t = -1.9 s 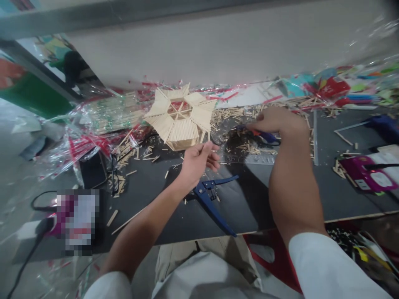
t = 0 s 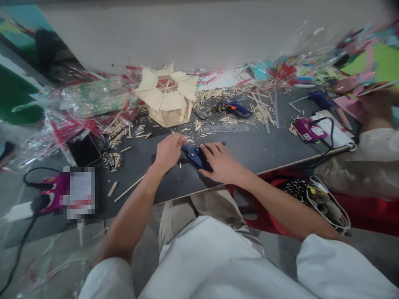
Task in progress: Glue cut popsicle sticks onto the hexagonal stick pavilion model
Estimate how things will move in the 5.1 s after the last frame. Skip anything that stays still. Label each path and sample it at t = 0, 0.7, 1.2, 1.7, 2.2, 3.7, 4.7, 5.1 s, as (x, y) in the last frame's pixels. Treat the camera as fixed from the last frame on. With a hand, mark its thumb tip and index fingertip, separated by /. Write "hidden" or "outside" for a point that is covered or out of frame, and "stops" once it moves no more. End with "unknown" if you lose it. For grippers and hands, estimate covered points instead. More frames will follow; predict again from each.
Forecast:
blue-handled cutting pliers: (197, 158) (204, 146) (196, 146) (196, 145) (194, 145) (213, 149) stops
short cut wooden stick: (185, 145) (186, 135) (186, 141) hidden hidden (183, 134) (187, 101) (187, 102)
left hand: (183, 137)/(184, 145) (180, 137)/(183, 144) (183, 139)/(185, 149) (182, 143)/(186, 149) (181, 143)/(185, 149) (186, 133)/(191, 139) (190, 135)/(192, 143) (192, 138)/(193, 144)
right hand: (199, 171)/(201, 146) (206, 146)/(209, 159) (199, 150)/(204, 161) (199, 152)/(200, 161) (195, 150)/(202, 166) (185, 139)/(179, 131) (187, 111)/(183, 95) (186, 110)/(183, 98)

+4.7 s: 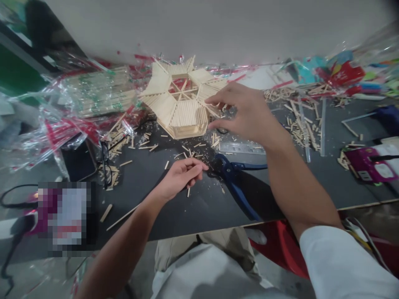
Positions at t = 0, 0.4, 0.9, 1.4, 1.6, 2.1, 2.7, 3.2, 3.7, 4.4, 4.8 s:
blue-handled cutting pliers: (231, 173) (231, 173) (231, 173) (231, 173) (231, 173) (231, 172) (215, 180) (210, 177) (208, 175) (230, 172) (236, 171)
short cut wooden stick: (208, 115) (207, 116) (217, 122) (206, 173) (206, 172) (205, 167) (200, 161) (199, 161) (198, 162) (206, 166) (204, 167)
left hand: (206, 165)/(206, 171) (208, 168)/(207, 172) (206, 166)/(205, 170) (214, 181)/(206, 181) (206, 173)/(204, 170) (203, 168)/(204, 164) (203, 165)/(197, 161) (200, 163)/(197, 159) (200, 161)/(197, 161) (205, 168)/(203, 162) (210, 176)/(205, 169)
right hand: (205, 128)/(202, 106) (204, 127)/(202, 110) (215, 135)/(213, 119) (211, 184)/(199, 178) (229, 182)/(226, 157) (239, 186)/(244, 164) (218, 191)/(218, 199) (212, 189)/(212, 194) (211, 182)/(208, 193) (224, 178)/(232, 163) (206, 167)/(204, 166)

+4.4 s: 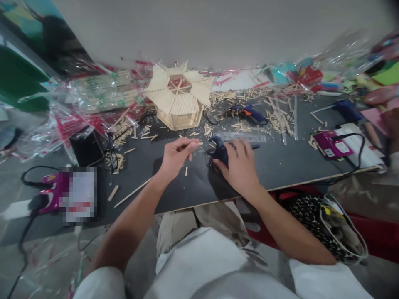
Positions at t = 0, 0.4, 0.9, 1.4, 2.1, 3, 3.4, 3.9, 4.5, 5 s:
short cut wooden stick: (199, 144) (198, 144) (192, 142) (195, 131) (197, 105) (198, 99) (198, 102) (198, 101) (198, 98) (197, 103)
left hand: (199, 143)/(198, 142) (202, 147)/(199, 147) (197, 142)/(193, 151) (192, 136)/(194, 144) (198, 145)/(197, 150) stops
right hand: (216, 157)/(222, 146) (199, 142)/(198, 144) (194, 146)/(190, 140) (196, 134)/(191, 127) (198, 117)/(199, 103) (196, 106)/(199, 100) (199, 109)/(197, 102) (196, 99)/(193, 101) (196, 92)/(192, 101) (200, 100)/(198, 108)

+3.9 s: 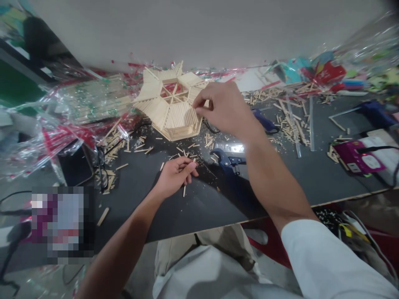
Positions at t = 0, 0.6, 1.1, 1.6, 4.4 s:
right hand: (193, 110)/(191, 112) (193, 104)/(189, 113) (198, 111)/(196, 119) (194, 103)/(195, 104) (267, 100)/(265, 105)

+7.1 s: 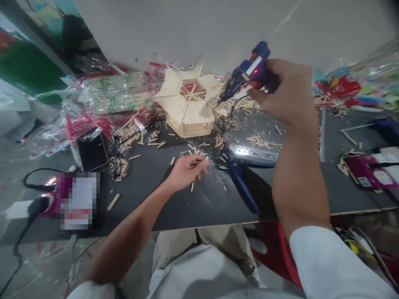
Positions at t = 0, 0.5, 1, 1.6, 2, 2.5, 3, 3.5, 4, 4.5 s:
blue hot glue gun: (251, 71) (244, 80) (243, 80) (244, 79) (245, 76) (249, 68) (262, 54) (273, 126) (270, 127) (270, 127)
short cut wooden stick: hidden hidden hidden hidden hidden hidden hidden (204, 157) (198, 153) (196, 150)
left hand: (210, 162)/(206, 167) (210, 162)/(207, 167) (210, 162)/(207, 165) (210, 162)/(206, 165) (209, 162)/(207, 166) (209, 162)/(207, 165) (211, 158)/(204, 163) (210, 163)/(203, 160) (204, 157)/(193, 160) (199, 152)/(193, 156)
right hand: (247, 92)/(248, 77) (245, 97)/(242, 83) (245, 97)/(242, 90) (246, 94)/(241, 86) (246, 90)/(242, 84) (247, 88)/(245, 71) (258, 76)/(264, 52) (256, 117)/(267, 113) (203, 159)/(200, 158) (196, 153)/(193, 157)

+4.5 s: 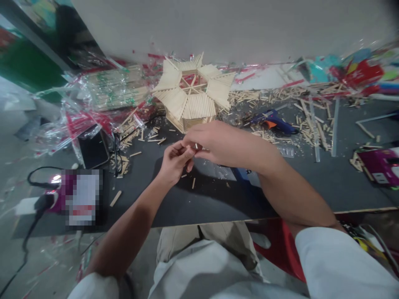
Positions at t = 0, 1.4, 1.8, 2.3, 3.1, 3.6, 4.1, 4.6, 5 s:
short cut wooden stick: (196, 147) (193, 148) (197, 147) (193, 148) (216, 105) stops
left hand: (199, 149)/(193, 153) (191, 139)/(182, 144) (198, 143)/(194, 147) (194, 141)/(188, 149) (178, 141)/(176, 148) (183, 141)/(181, 147) (185, 142)/(184, 147) (188, 143)/(186, 148) (188, 143)/(187, 148)
right hand: (196, 150)/(193, 154) (205, 150)/(196, 151) (199, 151)/(195, 151) (194, 153)/(192, 153) (216, 112)/(213, 102) (214, 115)/(210, 102) (214, 116)/(210, 106) (214, 115)/(212, 114) (217, 118)/(210, 103)

